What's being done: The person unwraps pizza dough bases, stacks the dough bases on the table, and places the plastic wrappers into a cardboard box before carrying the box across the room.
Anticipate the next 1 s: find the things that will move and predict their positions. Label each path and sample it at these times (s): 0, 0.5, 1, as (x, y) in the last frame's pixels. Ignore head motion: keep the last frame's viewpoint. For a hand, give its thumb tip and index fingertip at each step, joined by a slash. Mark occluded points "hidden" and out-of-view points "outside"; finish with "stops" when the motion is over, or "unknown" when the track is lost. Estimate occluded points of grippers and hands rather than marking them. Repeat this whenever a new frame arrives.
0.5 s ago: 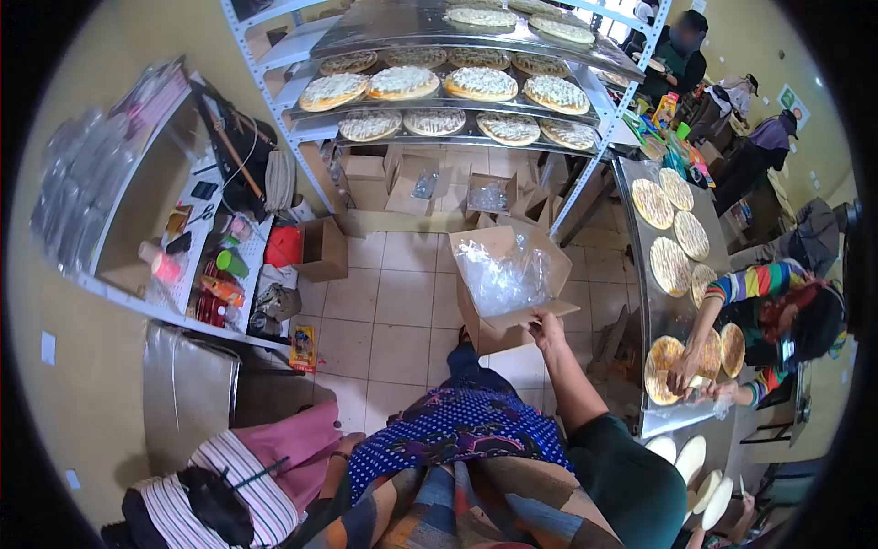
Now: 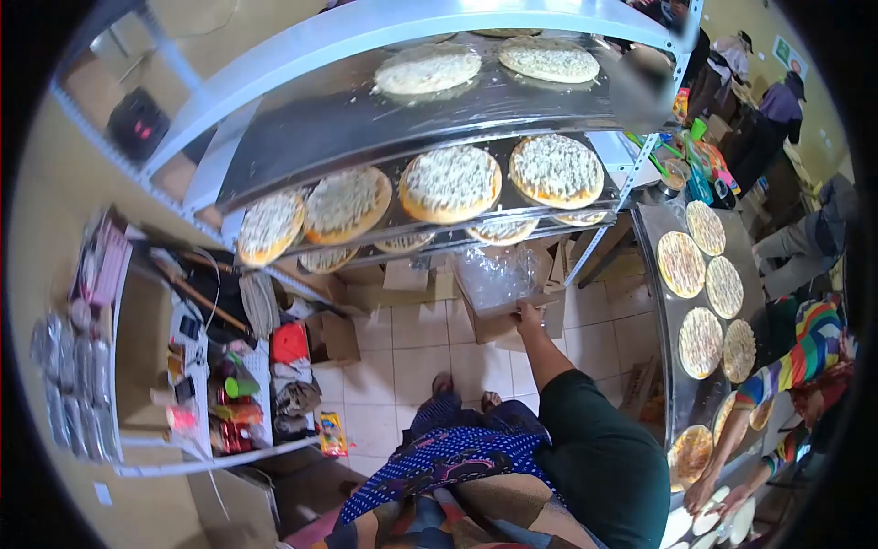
open cardboard box of plastic wrappers: (505, 285) (532, 291) (532, 303)
left hand: (373, 448)/(367, 441) (330, 349)/(326, 342) (384, 318)/(385, 309)
right hand: (516, 300)/(521, 297) (505, 253)/(509, 257) (524, 403)/(524, 407)

